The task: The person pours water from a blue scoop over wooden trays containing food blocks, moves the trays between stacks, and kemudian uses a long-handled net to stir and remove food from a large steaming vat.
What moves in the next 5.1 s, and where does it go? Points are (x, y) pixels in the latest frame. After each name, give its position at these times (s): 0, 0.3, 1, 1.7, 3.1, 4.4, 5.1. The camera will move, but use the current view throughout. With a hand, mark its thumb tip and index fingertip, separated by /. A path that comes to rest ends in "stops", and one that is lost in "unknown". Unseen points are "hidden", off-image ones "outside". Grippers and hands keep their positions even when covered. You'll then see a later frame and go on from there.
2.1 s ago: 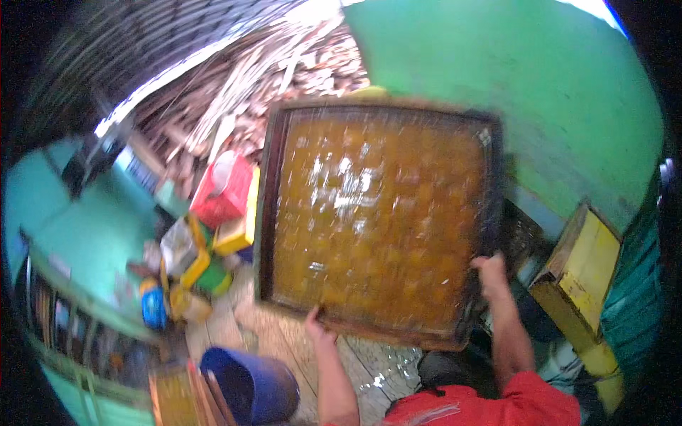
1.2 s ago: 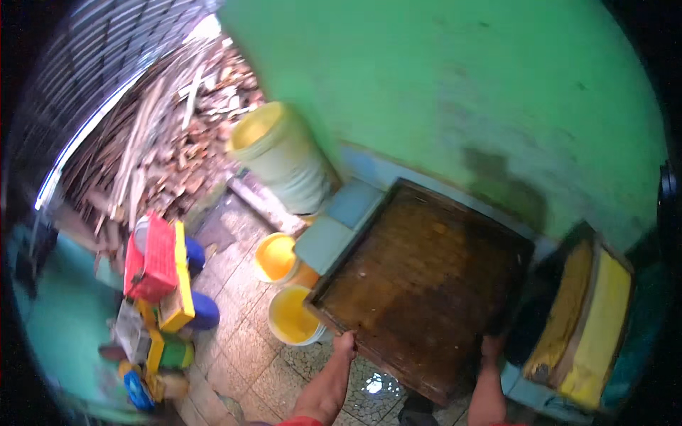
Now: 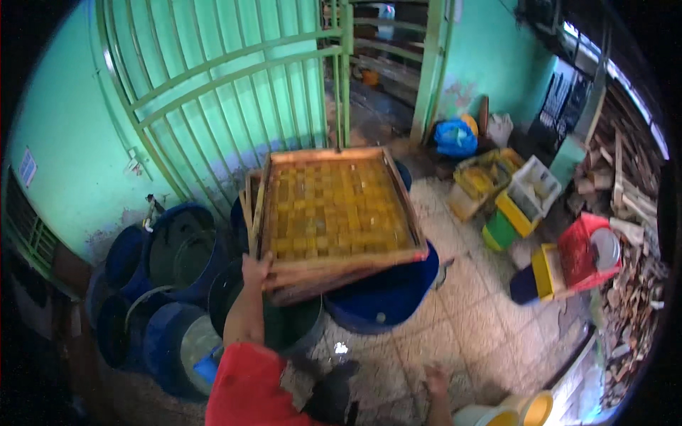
yellow woven wooden tray with red corner marks: (337, 211) (336, 202) (343, 230) (468, 391) (386, 417) (370, 406) (374, 404)
blue plastic water scoop: (207, 367) (207, 367) (207, 367) (207, 367) (217, 356) (254, 328) (279, 316)
left hand: (267, 260)/(243, 258) (281, 272)/(271, 273) (291, 273)/(287, 273) (385, 412)/(376, 408) (215, 365)/(212, 359) (225, 310)/(233, 293) (260, 322)/(256, 326)
right hand: (411, 359)/(422, 352) (363, 261)/(369, 271) (373, 305)/(379, 304) outside outside (374, 424)/outside outside

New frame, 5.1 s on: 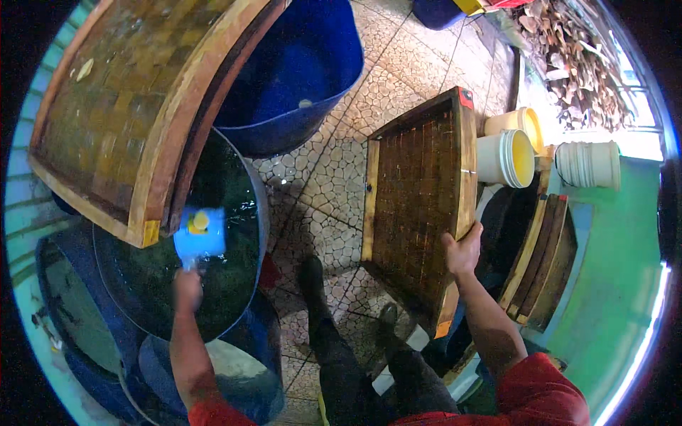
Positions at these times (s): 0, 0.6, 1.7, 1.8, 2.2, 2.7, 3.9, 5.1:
yellow woven wooden tray with red corner marks: (419, 208) (415, 203) (416, 207) (416, 209) (415, 203) (414, 207) (434, 200) (415, 228)
blue plastic water scoop: (200, 233) (238, 277) (385, 176) (387, 175) (214, 200) (185, 244) (294, 266) (429, 146)
left hand: (195, 265)/(199, 276) (256, 363)/(245, 349) (378, 230)/(375, 211) (379, 230)/(375, 210) (261, 266)/(238, 250) (213, 283)/(208, 283) (324, 321)/(300, 317) (424, 221)/(400, 204)
right hand: (449, 235)/(474, 219) (442, 234)/(469, 219) (435, 236)/(464, 218) (437, 235)/(466, 218) (441, 236)/(467, 220) (444, 232)/(470, 217) (439, 285)/(450, 262) (433, 192)/(454, 161)

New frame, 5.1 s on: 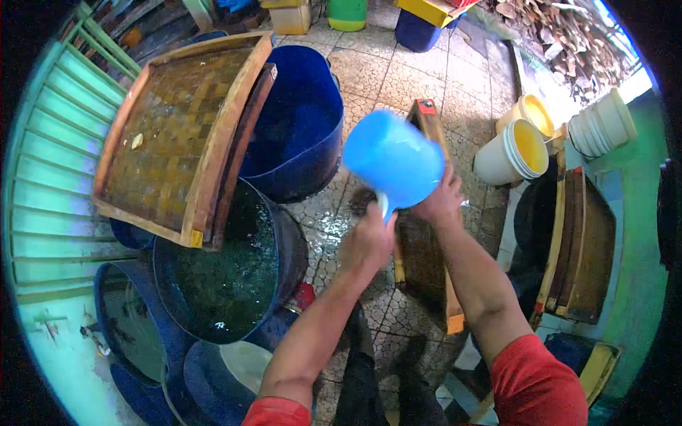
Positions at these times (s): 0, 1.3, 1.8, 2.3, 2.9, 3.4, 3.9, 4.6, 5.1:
yellow woven wooden tray with red corner marks: (426, 240) (545, 212) (606, 226) (600, 258) (601, 246) stops
woven wooden tray with blue corner mark: (179, 138) (179, 138) (179, 138) (179, 138) (179, 138) (181, 118) (194, 132) (320, 157) (538, 191)
blue plastic water scoop: (393, 159) hidden hidden hidden (212, 282) stops
left hand: (396, 218)/(377, 209) (420, 304)/(421, 316) (529, 237)/(526, 237) (565, 250)/(557, 231) (562, 243)/(546, 223) (209, 227)/(206, 247) (214, 223)/(202, 233) (271, 251)/(267, 259) (459, 272)/(459, 277)
right hand: (423, 199)/(435, 168) (541, 228)/(546, 204) (590, 297)/(590, 296) (577, 317)/(574, 323) (586, 282)/(590, 284) (525, 162)/(527, 150) (238, 137)/(256, 143) (469, 178)/(464, 175) (602, 263)/(612, 235)

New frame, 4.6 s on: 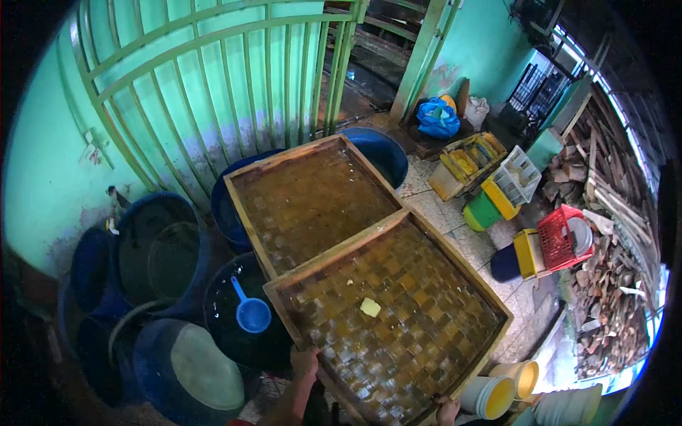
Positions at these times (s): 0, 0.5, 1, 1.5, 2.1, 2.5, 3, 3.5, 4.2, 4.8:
woven wooden tray with blue corner mark: (389, 319) outside outside outside outside outside outside outside outside outside
blue plastic water scoop: (253, 314) (253, 314) (253, 314) (232, 295) (271, 285) (265, 303) (313, 366) outside (358, 390) (393, 401)
left hand: (318, 344)/(308, 342) outside (282, 382)/(280, 373) (223, 286)/(228, 273) (256, 299)/(251, 303) (257, 315)/(255, 319) (291, 408)/(289, 398) outside (348, 419)/(349, 414) outside/(365, 422)
right hand: (448, 397)/(447, 393) outside outside outside outside outside outside outside outside outside

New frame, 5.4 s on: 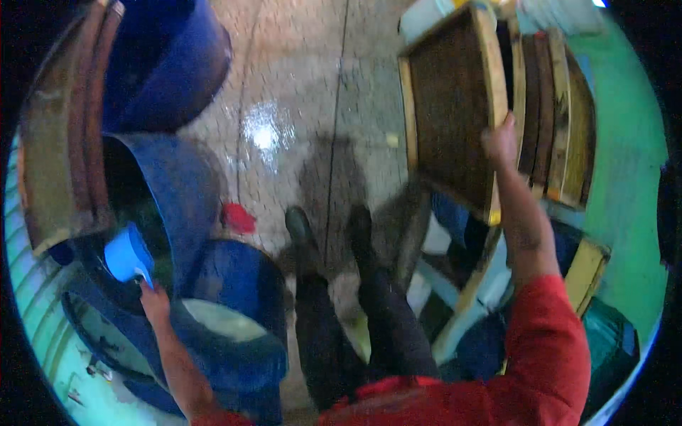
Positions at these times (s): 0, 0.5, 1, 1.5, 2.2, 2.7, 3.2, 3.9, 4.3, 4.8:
woven wooden tray with blue corner mark: (453, 112) (454, 126) (452, 107) (482, 96) (509, 99) (500, 89) (465, 113) (556, 182) (608, 112) hidden
blue plastic water scoop: (128, 253) (140, 224) (141, 262) (480, 136) (525, 145) (526, 17) (144, 336) (131, 284) (103, 309) (103, 309)
left hand: (154, 283)/(145, 281) (148, 256)/(153, 255) (181, 325)/(185, 318) (424, 202)/(411, 203) (436, 173)/(428, 173) (385, 92)/(364, 75) (188, 303)/(185, 301) (156, 222)/(152, 236) (274, 99)/(236, 105) (485, 41)/(489, 66)
right hand: (487, 131)/(507, 116) (484, 133)/(507, 120) (488, 129)/(510, 114) (485, 132)/(503, 105) (484, 131)/(508, 111) (486, 132)/(508, 109) (486, 142)/(496, 135) (565, 241)/(575, 231) (618, 195)/(621, 179) unknown

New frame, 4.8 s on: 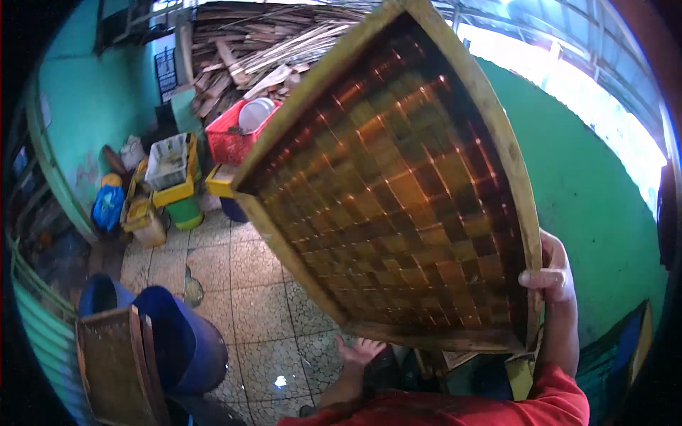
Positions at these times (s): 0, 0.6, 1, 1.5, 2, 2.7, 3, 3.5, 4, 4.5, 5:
woven wooden tray with blue corner mark: (394, 197) (421, 247) (463, 273) (460, 289) (463, 289) (456, 288) stops
brown woven wooden tray: (112, 367) (112, 367) (112, 367) (112, 367) (112, 367) (112, 367) (112, 367) (126, 375) (160, 399) (198, 414) (314, 383)
left hand: (337, 329)/(359, 328) (301, 255)/(302, 254) (390, 250)/(390, 248) (396, 258)/(393, 260) (400, 260)/(390, 264) (303, 385)/(296, 388) outside (160, 422)/outside outside outside outside
right hand: (527, 277)/(513, 225) (461, 320)/(463, 318) (479, 355)/(478, 355) (476, 359)/(478, 360) (479, 358)/(481, 360) (498, 330)/(507, 332) (409, 314)/(411, 303) (329, 396)/(327, 389) (221, 413)/(231, 406) (284, 421)/(284, 423) (418, 409)/(427, 380)

